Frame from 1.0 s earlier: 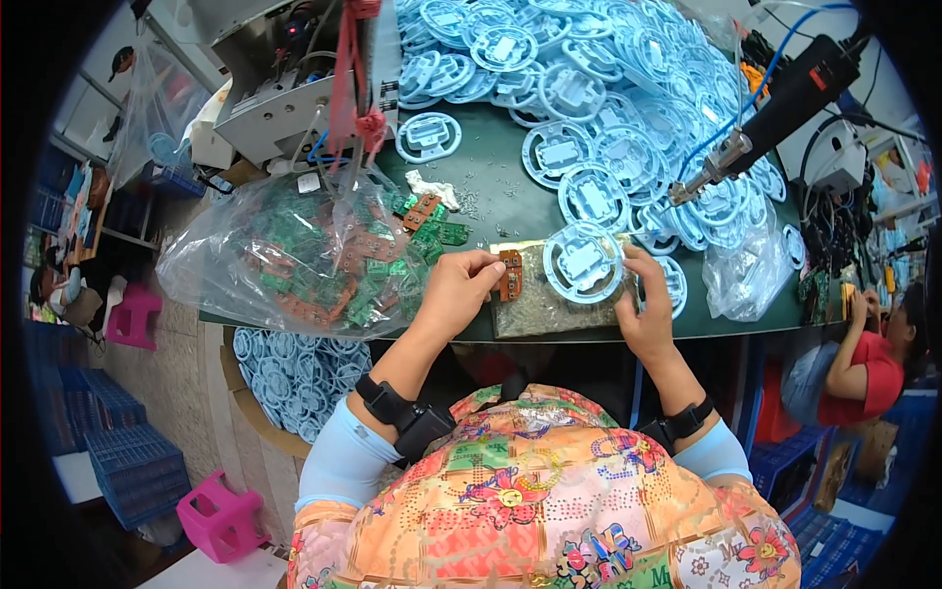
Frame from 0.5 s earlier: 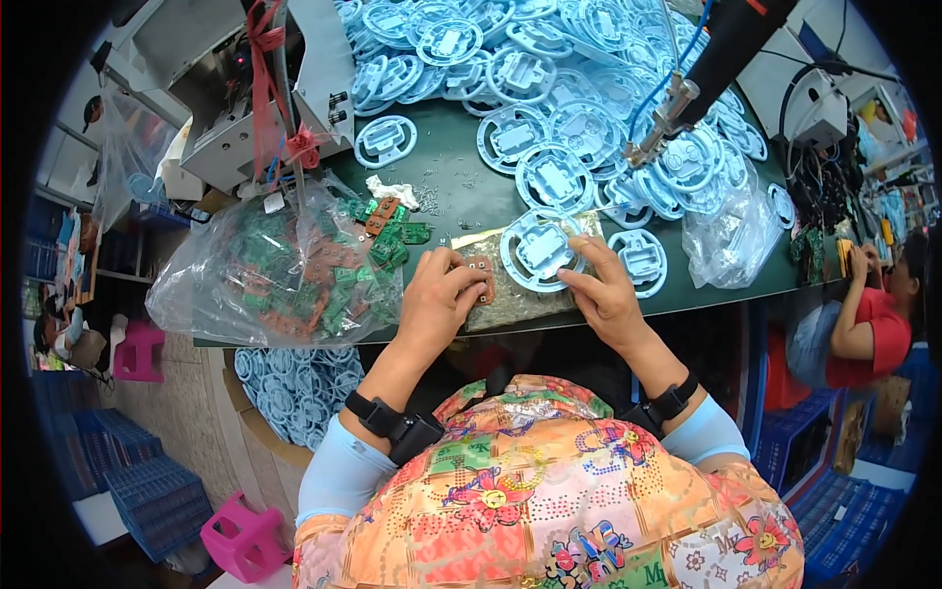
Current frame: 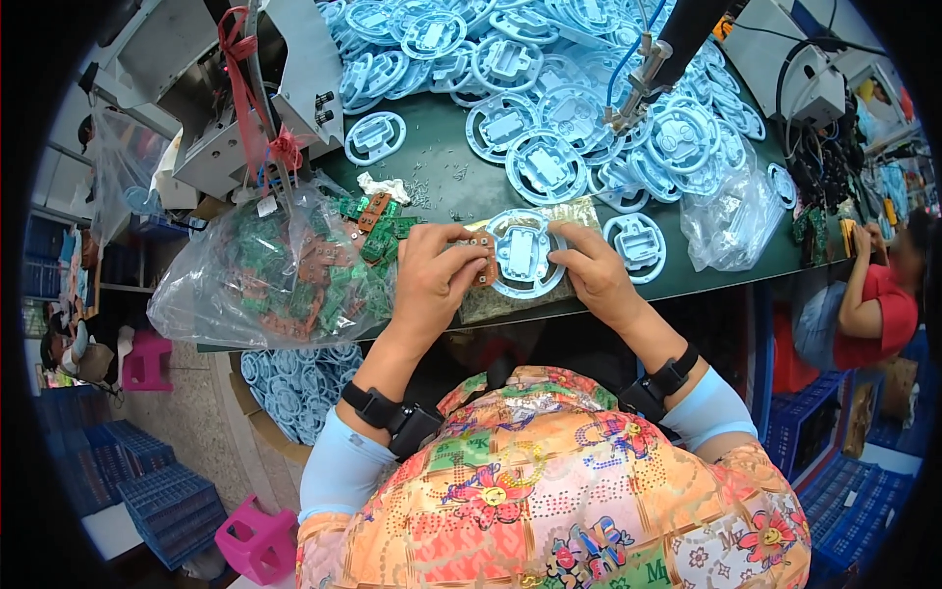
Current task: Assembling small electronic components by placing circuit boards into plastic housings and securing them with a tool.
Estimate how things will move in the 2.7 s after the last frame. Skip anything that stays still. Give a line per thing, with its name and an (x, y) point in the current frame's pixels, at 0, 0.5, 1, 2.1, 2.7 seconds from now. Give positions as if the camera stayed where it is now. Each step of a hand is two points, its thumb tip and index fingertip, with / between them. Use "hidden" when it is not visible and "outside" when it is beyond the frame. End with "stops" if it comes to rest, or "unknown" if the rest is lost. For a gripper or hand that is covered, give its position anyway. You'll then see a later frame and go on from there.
small brown circuit board: (484, 258) (519, 256) (518, 256) (508, 257) (508, 257)
left hand: (477, 264)/(480, 252) (516, 261)/(521, 254) (513, 262)/(516, 251) (497, 286)/(507, 255) (498, 284)/(506, 255)
right hand: (567, 262)/(556, 255) (564, 267)/(556, 257) (562, 267)/(553, 258) (741, 222)/(741, 224) (729, 224)/(729, 220)

